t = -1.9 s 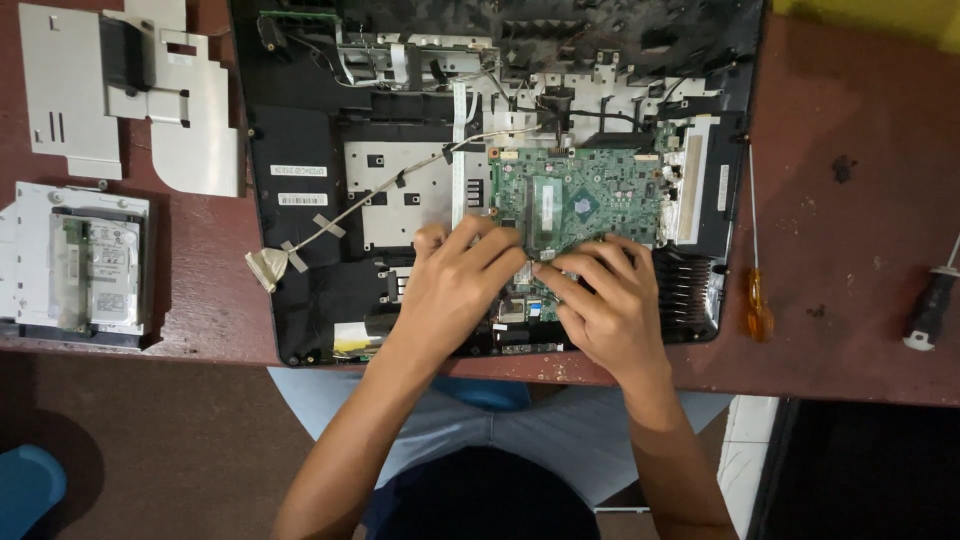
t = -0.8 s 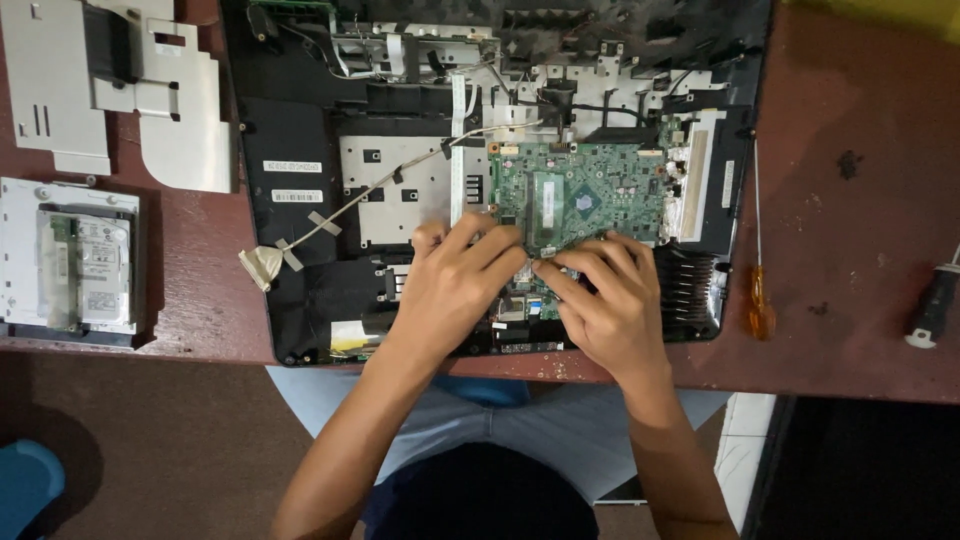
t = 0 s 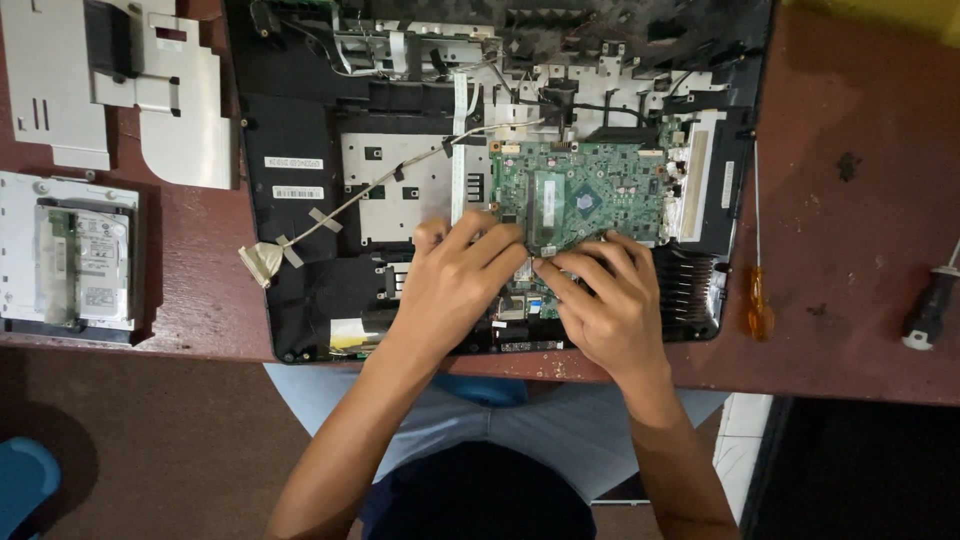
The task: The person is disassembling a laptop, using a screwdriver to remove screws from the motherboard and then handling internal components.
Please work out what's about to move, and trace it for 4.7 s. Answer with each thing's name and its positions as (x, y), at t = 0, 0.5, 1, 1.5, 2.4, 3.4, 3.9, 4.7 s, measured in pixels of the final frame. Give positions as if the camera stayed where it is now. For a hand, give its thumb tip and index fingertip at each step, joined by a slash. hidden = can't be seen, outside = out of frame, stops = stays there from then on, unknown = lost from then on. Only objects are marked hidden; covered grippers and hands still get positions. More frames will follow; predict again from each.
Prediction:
left hand: (515, 242)/(516, 261) (516, 237)/(514, 260) (514, 236)/(515, 258) (507, 228)/(516, 254) (508, 235)/(515, 263) (506, 311)/(523, 297) (513, 316)/(531, 283) (510, 314)/(533, 281)
right hand: (571, 272)/(536, 266) (561, 275)/(538, 264) (562, 276)/(537, 267) (564, 276)/(537, 265) (573, 278)/(543, 264) (559, 287)/(563, 287) (558, 286)/(565, 296) (560, 281)/(564, 288)

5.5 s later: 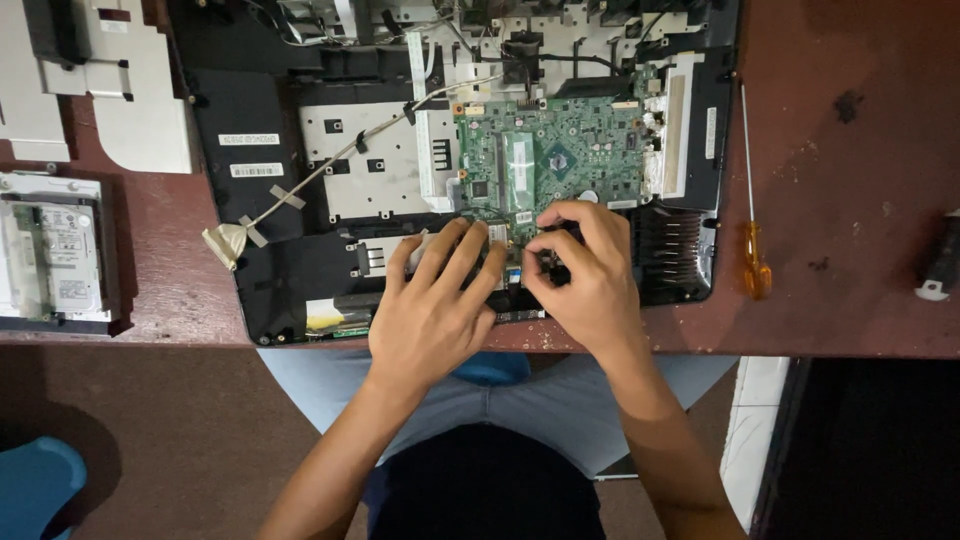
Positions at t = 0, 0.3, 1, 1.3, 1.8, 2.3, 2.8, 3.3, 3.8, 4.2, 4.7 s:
left hand: (478, 286)/(504, 246) (478, 284)/(502, 246) (477, 282)/(506, 246) (478, 281)/(507, 246) (476, 282)/(505, 243) (478, 284)/(507, 244) (475, 284)/(507, 245) (476, 281)/(506, 242) (482, 281)/(510, 240) (475, 280)/(493, 237) (477, 287)/(474, 236)
right hand: (534, 247)/(538, 254) (533, 246)/(537, 253) (534, 249)/(537, 254) (536, 248)/(536, 252) (535, 248)/(537, 253) (532, 248)/(536, 253) (534, 249)/(537, 254) (534, 249)/(538, 251) (533, 247)/(538, 252) (529, 248)/(537, 252) (519, 258)/(509, 216)

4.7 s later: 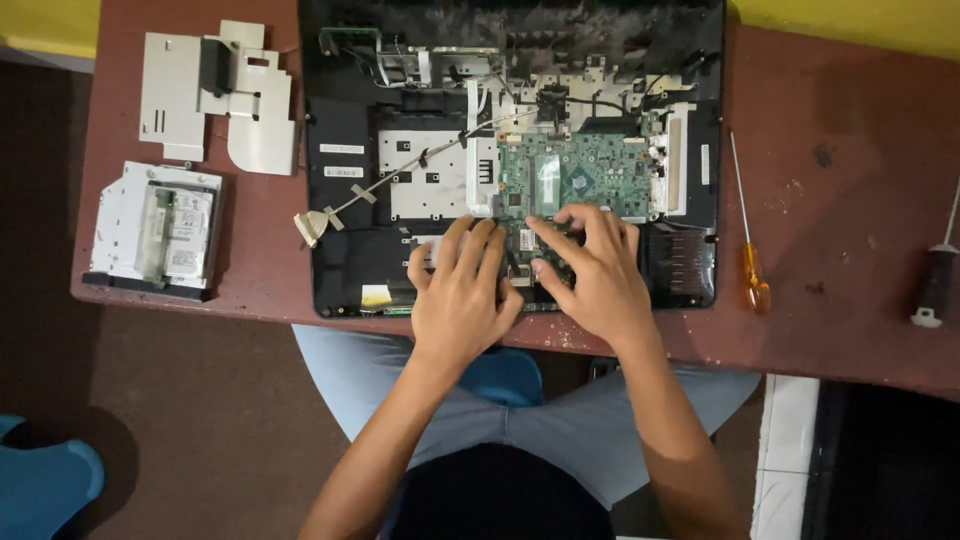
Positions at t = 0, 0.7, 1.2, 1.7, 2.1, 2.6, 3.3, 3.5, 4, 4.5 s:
right hand: (538, 257)/(531, 221) (539, 254)/(529, 228) (544, 258)/(529, 225) (547, 257)/(536, 229) (553, 255)/(547, 231) (569, 250)/(551, 239) (561, 252)/(531, 231) (563, 255)/(528, 232) (565, 252)/(536, 225) (553, 256)/(531, 205)

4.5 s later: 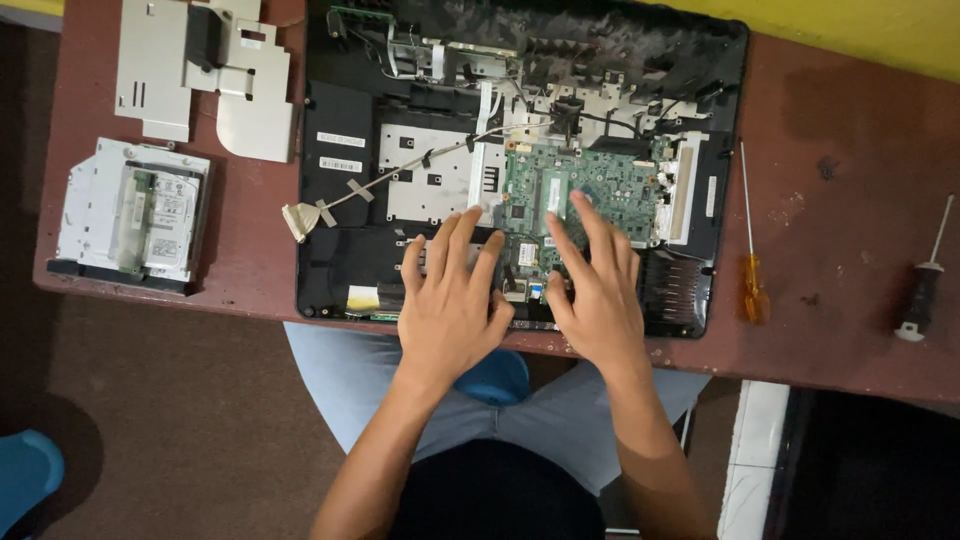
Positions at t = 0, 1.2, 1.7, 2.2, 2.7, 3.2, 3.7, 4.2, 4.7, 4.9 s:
narrow green circuit board with translucent cover: (132, 220) (132, 220) (132, 220) (132, 220) (132, 220) (154, 238) (495, 290) (678, 257) (769, 118) (783, 63)
left hand: (494, 294)/(500, 237) (487, 288)/(495, 232) (480, 321)/(482, 293) (248, 323)/(257, 286) (144, 252)/(105, 255) (141, 260)/(115, 262) (485, 307)/(470, 291) (589, 175)/(575, 130) (540, 167)/(534, 177) (539, 177)/(534, 178)
right hand: (559, 273)/(543, 218) (552, 251)/(533, 207) (536, 247)/(533, 204) (553, 248)/(544, 210) (552, 252)/(546, 227) (555, 249)/(555, 225) (538, 325)/(576, 262) (656, 258)/(668, 238) (758, 130)/(770, 127) (761, 77)/(778, 88)

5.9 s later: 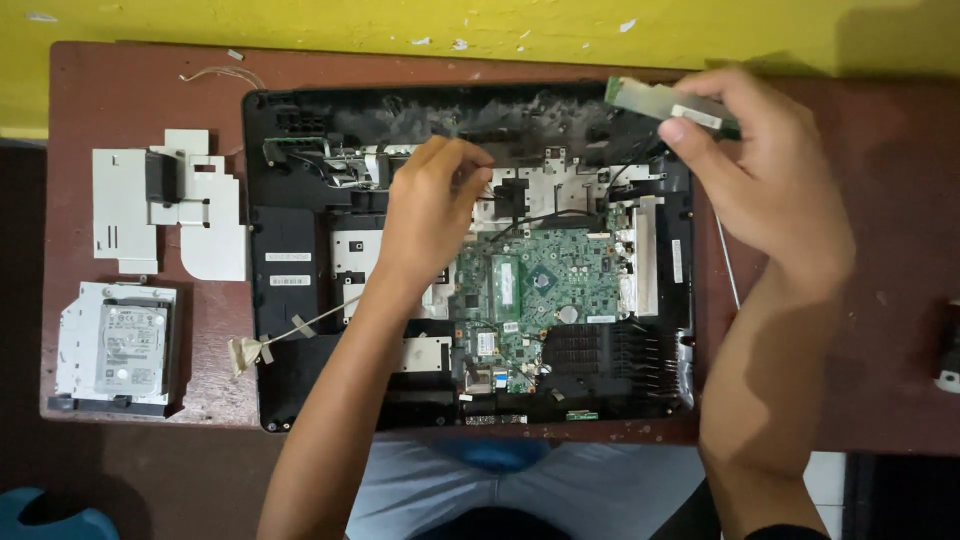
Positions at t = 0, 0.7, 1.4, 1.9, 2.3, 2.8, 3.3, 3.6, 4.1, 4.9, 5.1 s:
narrow green circuit board with translucent cover: (672, 106) (617, 145) (578, 148) (577, 146) (575, 148) (569, 151) (552, 156) (552, 153) (540, 161) (560, 149) (566, 146)
left hand: (483, 173)/(485, 168) (477, 153)/(477, 147) (468, 135)/(476, 122) (454, 155)/(466, 152) (457, 146)/(472, 155) (463, 146)/(478, 151) (456, 142)/(470, 155) (433, 139)/(453, 141) (448, 143)/(443, 131) (437, 183)/(455, 154) (440, 176)/(460, 150)
right hand: (668, 123)/(675, 95) (610, 161)/(606, 125) (577, 169)/(570, 136) (578, 165)/(571, 134) (576, 168)/(570, 135) (571, 172)/(564, 134) (555, 178)/(547, 140) (558, 174)/(547, 138) (547, 179)/(537, 148) (568, 174)/(560, 137) (574, 169)/(566, 134)

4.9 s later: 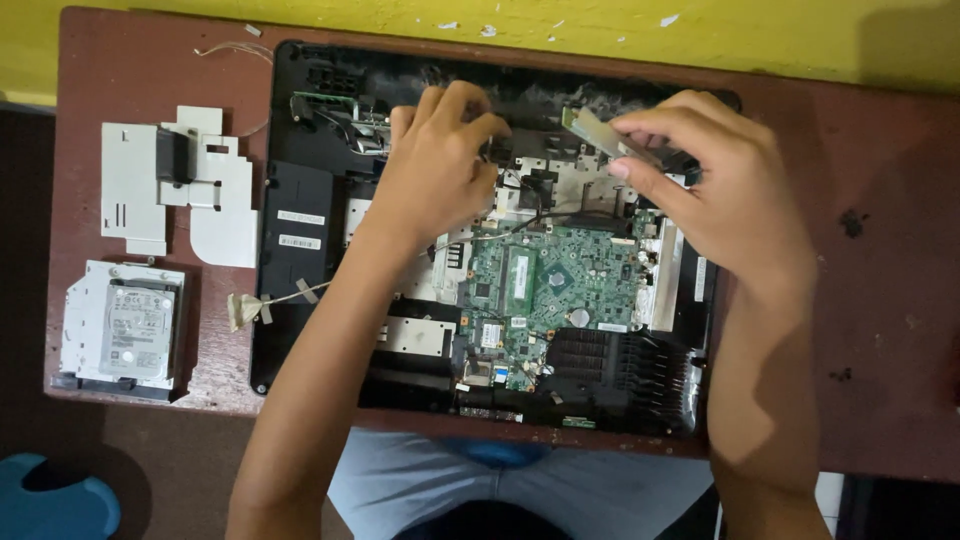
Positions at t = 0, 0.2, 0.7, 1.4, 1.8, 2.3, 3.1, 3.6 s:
narrow green circuit board with translucent cover: (612, 141) (620, 139) (625, 147) (558, 149) (554, 156) (556, 157) stops
left hand: (473, 162)/(496, 135) (477, 156)/(502, 132) (534, 192)/(503, 116) (524, 196)/(499, 108) (520, 196)/(497, 115) (519, 195)/(503, 118) (521, 178)/(500, 121) (518, 177)/(500, 122)
right hand: (615, 168)/(613, 129) (623, 163)/(620, 126) (631, 164)/(620, 128) (568, 166)/(563, 139) (564, 173)/(561, 146) (568, 173)/(559, 145) (620, 176)/(612, 138) (654, 159)/(655, 116)

